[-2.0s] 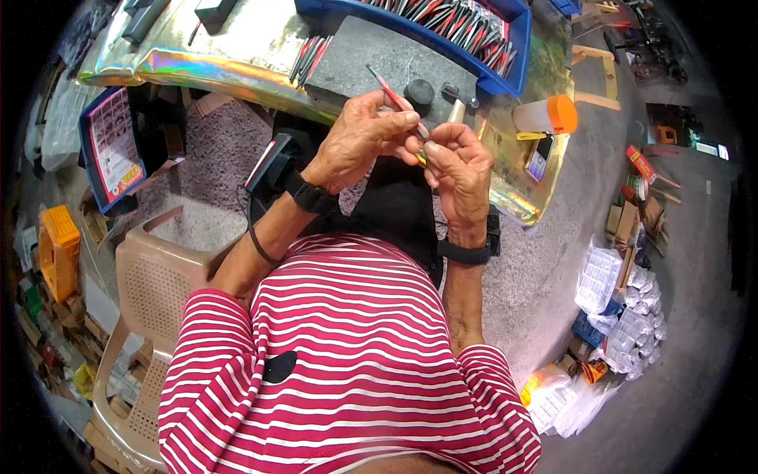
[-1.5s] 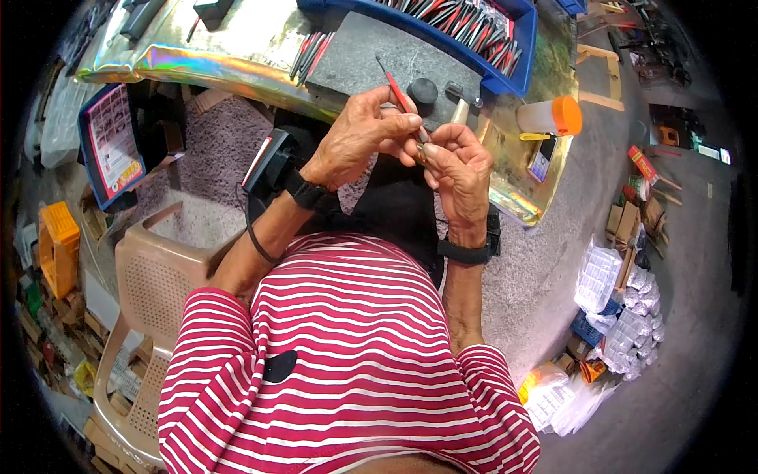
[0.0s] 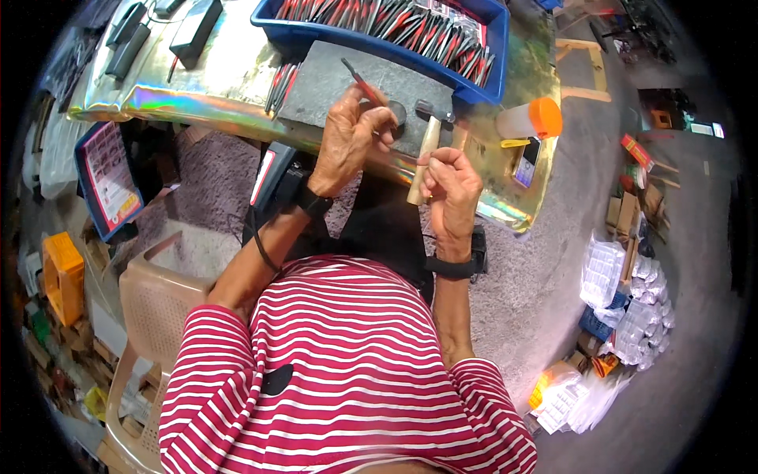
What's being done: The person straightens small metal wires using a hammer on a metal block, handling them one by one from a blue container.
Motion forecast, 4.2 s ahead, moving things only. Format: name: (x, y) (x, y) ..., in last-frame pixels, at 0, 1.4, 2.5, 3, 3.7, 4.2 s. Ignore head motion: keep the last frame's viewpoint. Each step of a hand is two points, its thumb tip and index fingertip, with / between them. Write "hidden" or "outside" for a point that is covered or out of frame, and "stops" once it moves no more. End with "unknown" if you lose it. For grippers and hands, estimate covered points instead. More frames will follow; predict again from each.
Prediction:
slim red-and-black metal tool: (366, 88) (379, 83) (383, 84) (384, 84) (382, 85) (398, 94)
right hand: (438, 159)/(435, 154) (442, 174)/(441, 169) stops

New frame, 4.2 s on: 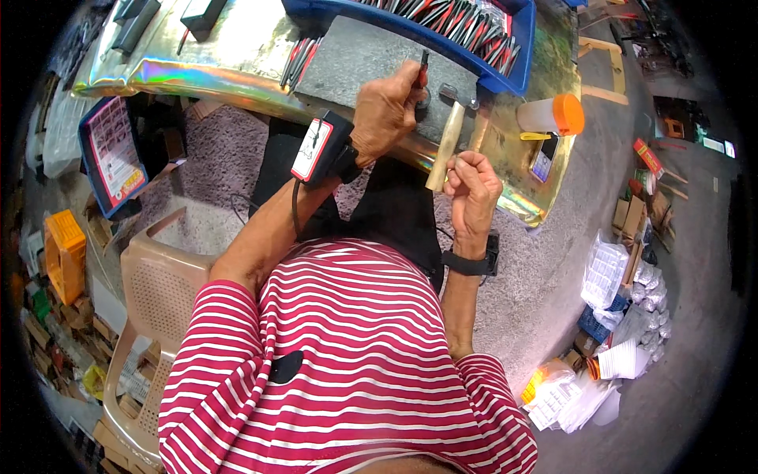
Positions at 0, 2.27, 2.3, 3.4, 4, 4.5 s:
wooden-handled hammer: (454, 124) (612, 161) (528, 126) (451, 133) (451, 135) (448, 139)
slim red-and-black metal tool: (422, 76) (445, 95) (445, 96) (369, 71) (368, 45) hidden
left hand: (419, 89)/(419, 82) (431, 103)/(436, 96) (432, 104)/(436, 96) (391, 78)/(392, 75) (387, 64)/(383, 58) (405, 16)/(401, 15)
right hand: (464, 159)/(463, 155) (541, 178)/(546, 173) (523, 171)/(531, 167) (443, 151)/(433, 159) (446, 157)/(427, 162) (444, 163)/(429, 167)

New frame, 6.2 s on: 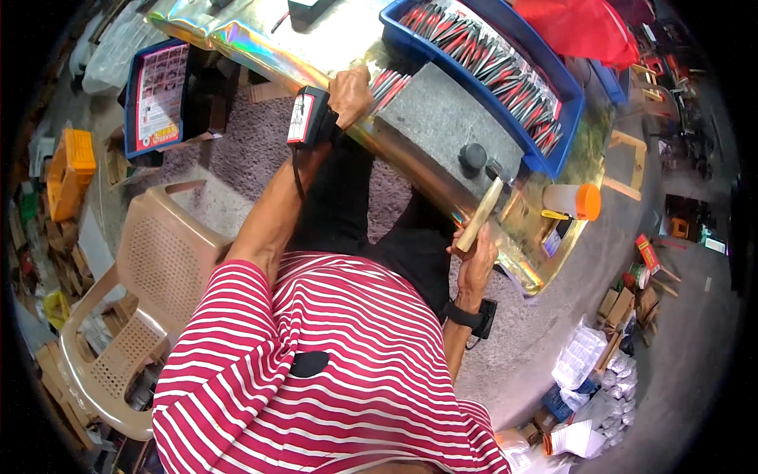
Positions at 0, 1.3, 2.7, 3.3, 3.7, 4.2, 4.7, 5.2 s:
slim red-and-black metal tool: hidden hidden (418, 115) (435, 138) (449, 141) (447, 151) (443, 143) (445, 144)
left hand: (370, 86)/(363, 78) (361, 80)/(362, 75) (432, 146)/(428, 139) (451, 157)/(449, 150) (463, 153)/(466, 152) (458, 156)/(461, 160) (460, 163)/(461, 163) (465, 170)/(464, 166)
right hand: (490, 226)/(468, 222) (503, 234)/(496, 232) (514, 211)/(518, 214) (518, 216)/(519, 216) (493, 193)/(495, 184) (476, 189)/(476, 175) (475, 190)/(477, 181) (465, 191)/(470, 185)

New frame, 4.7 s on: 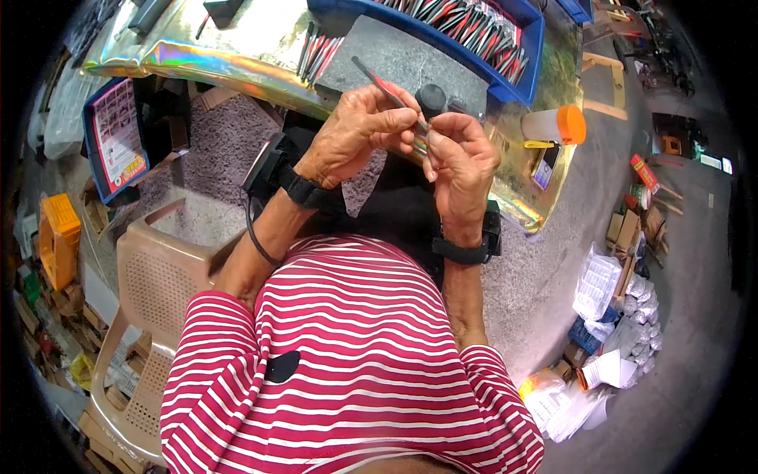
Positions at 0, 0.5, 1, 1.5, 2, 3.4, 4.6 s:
wooden-handled hammer: (457, 111) (457, 111) (457, 111) (457, 111) (457, 111) (552, 120) (484, 134)
slim red-and-black metal tool: (388, 92) (393, 93) (411, 73) (419, 70) (421, 69) (442, 94) (448, 99)
left hand: (412, 108)/(415, 109) (420, 114)/(420, 111) (428, 91)/(429, 92) (431, 87)/(429, 87) (433, 87)/(431, 86) (439, 98)/(441, 96) (441, 107)/(450, 96)
right hand: (437, 133)/(437, 123) (429, 137)/(433, 130) (438, 118)/(441, 111) (477, 164)/(478, 157) (470, 166)/(471, 161) (540, 156)/(531, 155) (480, 150)/(465, 161)

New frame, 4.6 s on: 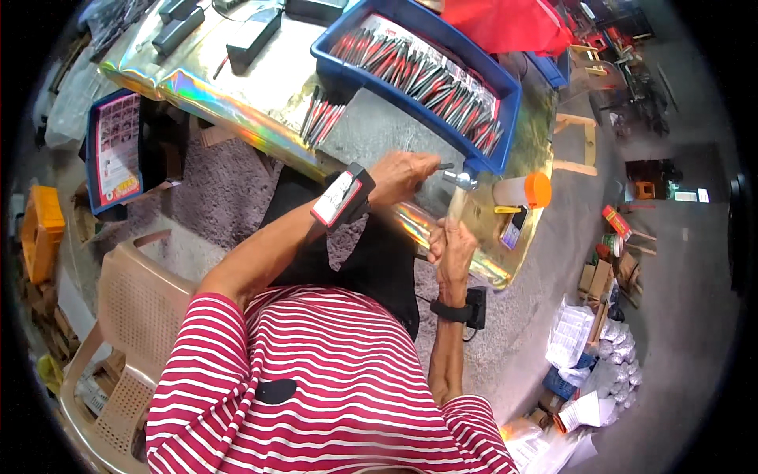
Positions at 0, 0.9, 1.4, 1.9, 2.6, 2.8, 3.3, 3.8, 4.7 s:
wooden-handled hammer: (457, 203) (438, 209) stops
slim red-and-black metal tool: hidden hidden hidden hidden hidden hidden hidden (308, 133) (383, 188)
left hand: (421, 177)/(431, 168) (347, 41)/(342, 39) (332, 37)/(332, 25) (270, 82)/(272, 70) (304, 109)/(300, 99) (310, 112)/(305, 101) (297, 111)/(294, 98) (326, 150)/(327, 150) (380, 183)/(388, 181)
right hand: (453, 216)/(440, 226) (439, 225)/(421, 233) (475, 225)/(470, 225) (479, 220)/(480, 220) (475, 216)/(480, 227) (476, 219)/(481, 231) (475, 217)/(475, 217) (479, 209)/(478, 209) (420, 200)/(417, 199)

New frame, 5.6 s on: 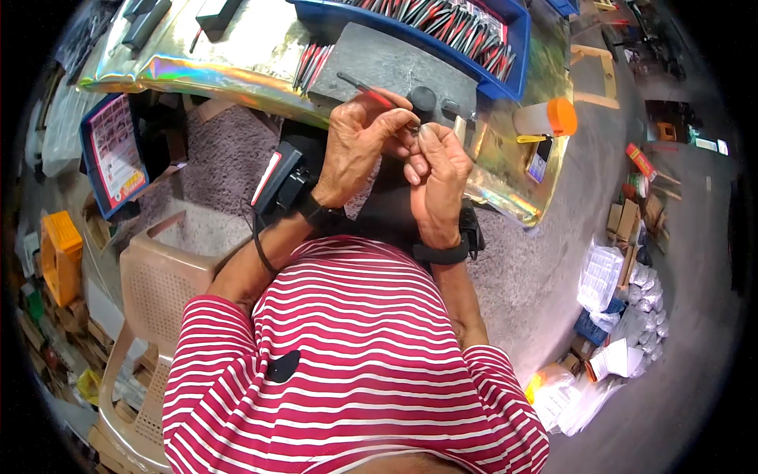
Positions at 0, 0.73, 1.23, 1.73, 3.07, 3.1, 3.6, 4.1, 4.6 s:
wooden-handled hammer: (458, 130) (458, 130) (458, 130) (458, 130) (502, 123) (499, 123) (507, 129) (464, 131) (453, 133)
slim red-and-black metal tool: (377, 96) (415, 75) (416, 75) (415, 73) (442, 93) (441, 92) (444, 99) (435, 90) hidden
left hand: (405, 111)/(410, 109) (427, 89)/(426, 89) (425, 90)/(426, 89) (423, 89)/(424, 89) (428, 103)/(439, 94) (428, 103)/(440, 94) (436, 106)/(440, 98) (434, 99)/(435, 89) outside
right hand: (431, 130)/(427, 131) (459, 152)/(451, 140) (475, 169)/(469, 157) (467, 168)/(464, 159) (526, 161)/(534, 155) (504, 156)/(515, 150) (507, 164)/(514, 159) (464, 144)/(451, 158) (451, 152)/(436, 164)

